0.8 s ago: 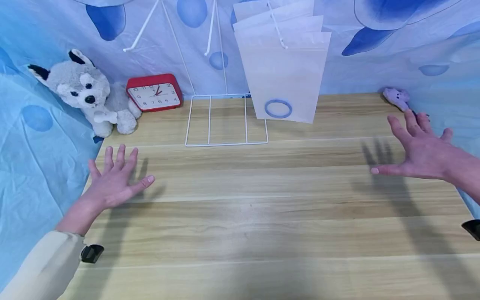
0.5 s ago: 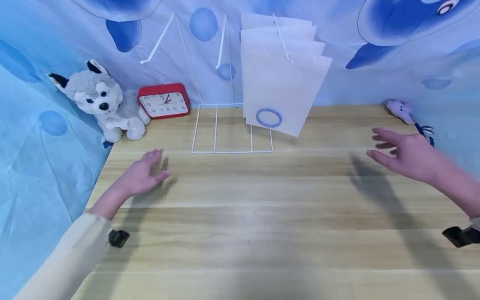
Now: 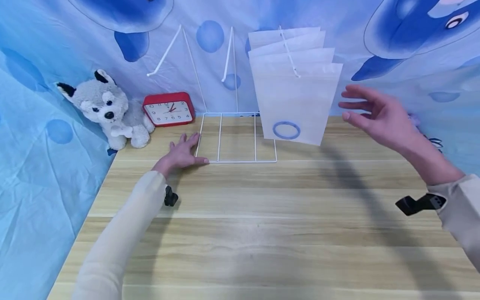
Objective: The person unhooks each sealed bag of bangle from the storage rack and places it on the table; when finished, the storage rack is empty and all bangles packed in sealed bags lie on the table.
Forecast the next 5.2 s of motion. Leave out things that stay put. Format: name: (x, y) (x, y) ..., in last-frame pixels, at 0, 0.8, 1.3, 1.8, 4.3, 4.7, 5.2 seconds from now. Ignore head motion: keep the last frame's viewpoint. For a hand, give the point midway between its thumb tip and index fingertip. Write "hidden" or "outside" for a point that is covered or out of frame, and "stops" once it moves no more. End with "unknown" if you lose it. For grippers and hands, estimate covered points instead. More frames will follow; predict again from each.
sealed bag with blue bangle: (294, 103) (291, 105) (291, 106) (293, 107) (419, 165) (401, 165) (396, 166)
right hand: (343, 103) (329, 82) (312, 73) (315, 71) (447, 119) (423, 122) (422, 131)

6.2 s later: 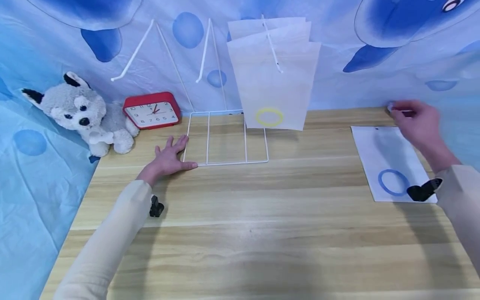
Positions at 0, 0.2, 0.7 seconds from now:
right hand: (392, 106) (363, 94) unknown

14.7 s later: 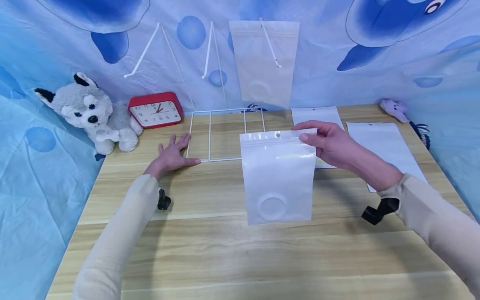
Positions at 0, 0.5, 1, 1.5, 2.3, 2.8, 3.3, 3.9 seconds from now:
sealed bag with pale gray bangle: (279, 177) (276, 190) (278, 196) (280, 199) stops
right hand: (293, 135) (283, 147) (283, 152) (281, 155) (279, 159) (278, 161) (289, 112) unknown

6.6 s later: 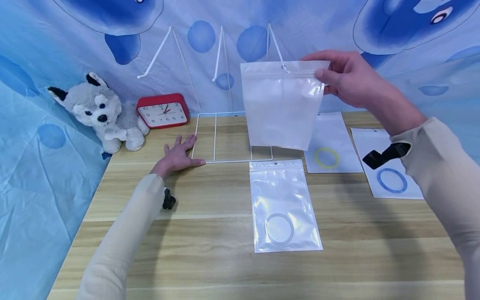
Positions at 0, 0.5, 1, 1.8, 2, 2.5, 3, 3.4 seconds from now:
sealed bag with white bangle: (282, 104) (286, 111) (271, 124) (230, 159) (219, 170) (206, 189) (213, 188) (214, 205)
right hand: (305, 64) (310, 69) (297, 85) (253, 126) (242, 138) (229, 160) (230, 152) (227, 159)

